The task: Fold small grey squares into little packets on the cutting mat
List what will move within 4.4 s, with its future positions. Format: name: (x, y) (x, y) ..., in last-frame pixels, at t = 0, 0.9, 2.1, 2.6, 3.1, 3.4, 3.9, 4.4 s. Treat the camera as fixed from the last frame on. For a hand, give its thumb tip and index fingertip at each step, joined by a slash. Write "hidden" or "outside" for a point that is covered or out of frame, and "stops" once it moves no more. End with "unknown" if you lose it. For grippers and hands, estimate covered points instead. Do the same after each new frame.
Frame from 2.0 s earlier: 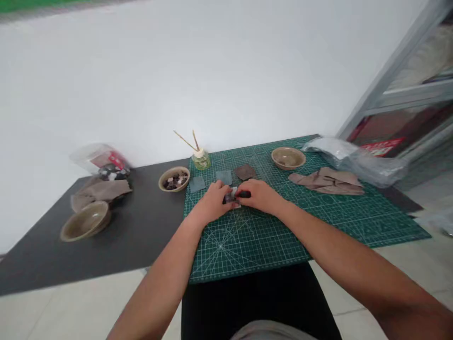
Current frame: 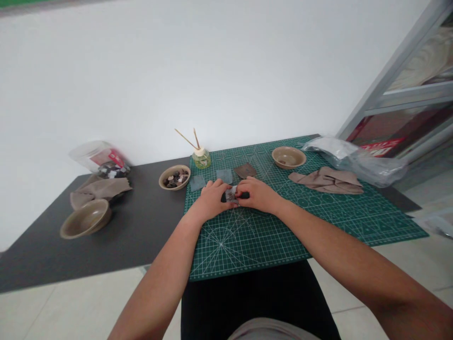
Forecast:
right hand: (236, 201)/(238, 201) (237, 191)/(230, 188) (240, 191)/(229, 188) (236, 194)/(235, 188) (236, 200)/(237, 195) (235, 199)/(240, 195) (235, 195)/(229, 189) (238, 193)/(232, 190)

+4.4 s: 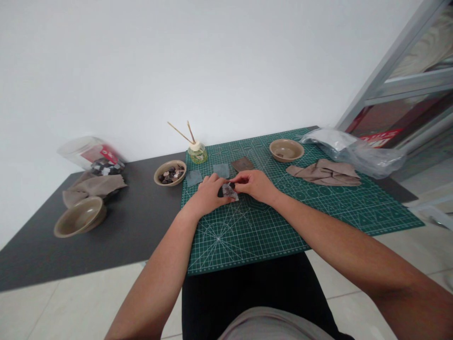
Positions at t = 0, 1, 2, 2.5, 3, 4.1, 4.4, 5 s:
right hand: (235, 187)/(230, 184) (230, 193)/(231, 188) (232, 198)/(233, 196) (232, 198)/(233, 196) (232, 199)/(233, 197) (233, 200)/(234, 200) (234, 194)/(233, 195) (232, 200)/(233, 201)

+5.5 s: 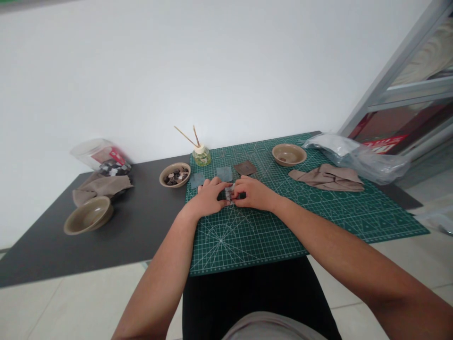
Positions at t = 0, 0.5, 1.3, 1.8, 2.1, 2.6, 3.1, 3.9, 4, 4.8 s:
light grey sandpaper square: (229, 195) (230, 195) (231, 195) (232, 194) (232, 195) (232, 195) (235, 198) (232, 194) (233, 193) (239, 188)
small dark brown stone: hidden hidden (237, 191) (236, 191) (232, 190) (233, 189) (229, 185) (223, 178) stops
left hand: (228, 202)/(232, 186) (228, 202)/(232, 186) (229, 202)/(232, 186) (228, 202)/(232, 186) (228, 202)/(232, 186) (228, 202)/(232, 186) (230, 192)/(234, 181) (223, 180)/(223, 178) (222, 179)/(223, 177) (221, 183)/(222, 181)
right hand: (234, 202)/(236, 202) (233, 201)/(236, 201) (238, 196)/(241, 196) (237, 197)/(239, 197) (234, 195)/(235, 196) (236, 192)/(237, 194) (231, 189)/(232, 187) (230, 203)/(228, 185) (232, 201)/(228, 185) (236, 189)/(228, 182)

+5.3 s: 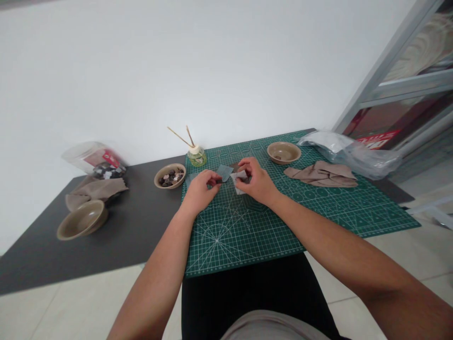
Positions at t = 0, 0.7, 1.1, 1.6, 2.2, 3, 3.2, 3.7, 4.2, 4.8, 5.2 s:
light grey sandpaper square: (239, 181) (230, 188) (234, 177) (226, 176) stops
left hand: (218, 184)/(221, 181) (219, 182)/(220, 179) (222, 181)/(219, 179) (222, 183)/(220, 181) (225, 182)/(220, 181) (226, 183)/(221, 183) (226, 183)/(221, 182) (226, 184)/(221, 183) (226, 186)/(219, 187) (228, 183)/(219, 185) (231, 183)/(221, 185)
right hand: (238, 181)/(237, 166) (234, 191)/(230, 191) (235, 179)/(227, 173) (230, 187)/(217, 178) (232, 184)/(221, 174) stops

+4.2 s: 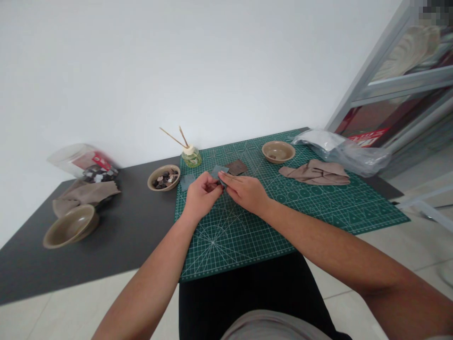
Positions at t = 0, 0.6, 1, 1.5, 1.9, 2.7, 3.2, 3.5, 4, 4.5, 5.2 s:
light grey sandpaper square: (222, 177) (224, 176) (225, 176) (226, 175) (226, 175) (233, 178) stops
small dark brown stone: (219, 183) (218, 180) (219, 180) (213, 176) (212, 176) (221, 181) stops
right hand: (227, 186)/(217, 174) (228, 185)/(217, 174) (228, 184)/(218, 173) (230, 182)/(221, 168) (229, 182)/(220, 171) (229, 181)/(225, 179) (223, 185)/(225, 185) stops

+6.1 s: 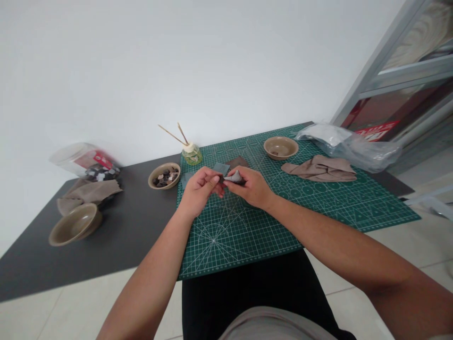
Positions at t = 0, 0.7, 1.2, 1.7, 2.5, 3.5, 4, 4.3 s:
light grey sandpaper square: (235, 178) (233, 175) (234, 175) (233, 175) (234, 175) (230, 195) stops
left hand: (221, 179)/(219, 178) (226, 187)/(220, 178) (227, 187)/(222, 180) (227, 187)/(222, 179) (228, 187)/(222, 180) (218, 178)/(215, 173) (224, 184)/(223, 179) (225, 190)/(225, 187)
right hand: (225, 184)/(228, 182) (226, 181)/(226, 180) (225, 181)/(226, 180) (226, 182)/(226, 180) (227, 182)/(225, 180) (223, 195)/(218, 179) (224, 184)/(226, 181) (227, 189)/(228, 186)

